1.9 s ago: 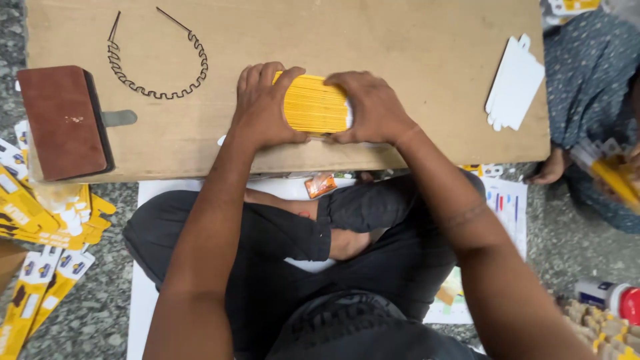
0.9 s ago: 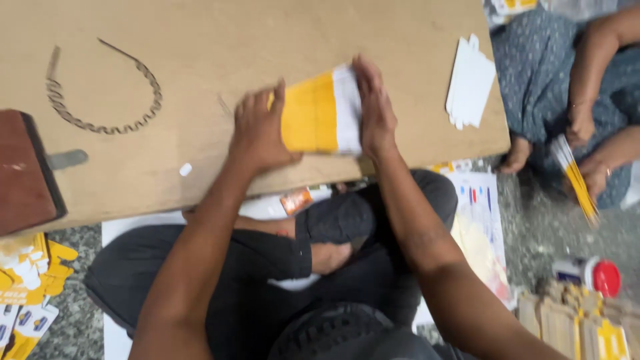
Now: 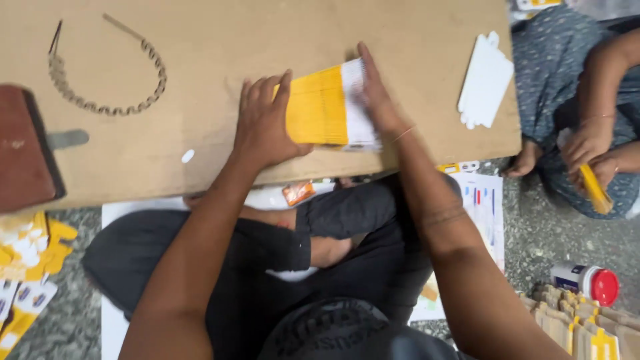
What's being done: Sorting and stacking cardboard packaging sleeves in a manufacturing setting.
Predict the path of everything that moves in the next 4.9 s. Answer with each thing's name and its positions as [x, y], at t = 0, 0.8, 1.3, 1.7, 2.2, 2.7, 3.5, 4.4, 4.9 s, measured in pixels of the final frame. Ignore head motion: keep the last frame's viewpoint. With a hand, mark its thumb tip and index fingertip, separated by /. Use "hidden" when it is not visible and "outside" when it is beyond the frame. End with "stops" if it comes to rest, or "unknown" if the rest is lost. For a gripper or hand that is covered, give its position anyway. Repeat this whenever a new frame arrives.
stack of yellow and white cardboard sleeves: [315, 106] [314, 111] [309, 119] [307, 117] [312, 147] [323, 134] [350, 121] [341, 113] [340, 151]
left hand: [314, 147]/[292, 71] [308, 149]/[291, 81] [308, 151]/[292, 79] [313, 151]/[292, 86] [283, 194]/[217, 139] [291, 158]/[262, 125] outside outside [289, 155]/[289, 157]
right hand: [370, 73]/[372, 42] [337, 92]/[381, 24] [315, 158]/[316, 79] [313, 150]/[319, 96] [321, 196]/[340, 131] [339, 155]/[304, 142] [379, 126]/[347, 113] [368, 123]/[337, 101] [375, 166]/[312, 149]

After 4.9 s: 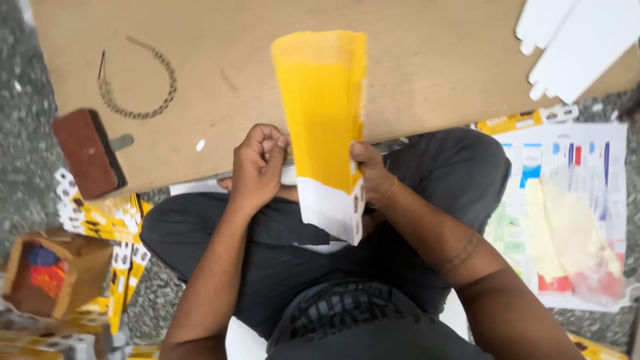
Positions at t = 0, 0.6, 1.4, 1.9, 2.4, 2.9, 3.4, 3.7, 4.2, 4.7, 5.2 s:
stack of yellow and white cardboard sleeves: [324, 130] [318, 119] [299, 177] [290, 180] [307, 124] [268, 90] [278, 99] [281, 106] [284, 96] [279, 91] [296, 100]
thin yellow rubber band: hidden [263, 141] [279, 102] [246, 110] hidden hidden hidden hidden hidden hidden hidden
left hand: [284, 141]/[284, 142] [225, 121]/[230, 125] [265, 199]/[282, 100] [243, 174]/[250, 112] [279, 170]/[283, 158] [280, 132]/[279, 129] [291, 130]/[267, 58] [286, 128]/[280, 77] [292, 120]/[280, 71] [276, 115]/[275, 63] [257, 145]/[229, 111]
right hand: [359, 144]/[302, 132] [344, 147]/[311, 138] [321, 219]/[304, 162] [317, 224]/[299, 169] [312, 169]/[330, 117] [293, 110]/[287, 77] [294, 128]/[289, 69] [315, 101]/[332, 90] [339, 130]/[352, 125] [343, 144]/[337, 130] [349, 86]/[371, 53]

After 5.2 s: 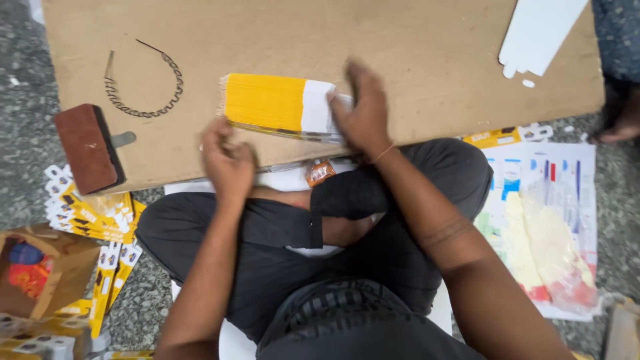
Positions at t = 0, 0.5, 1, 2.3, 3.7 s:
stack of yellow and white cardboard sleeves: [285, 105] [259, 92] [199, 101] [229, 246] outside
left hand: [247, 147]/[222, 115] [290, 131]/[232, 86] [209, 137]/[154, 97] [194, 299]/[210, 274] outside
right hand: [333, 94]/[352, 65] [287, 211]/[286, 191] [290, 198]/[288, 186] [270, 188]/[258, 215] [269, 255]/[244, 234]

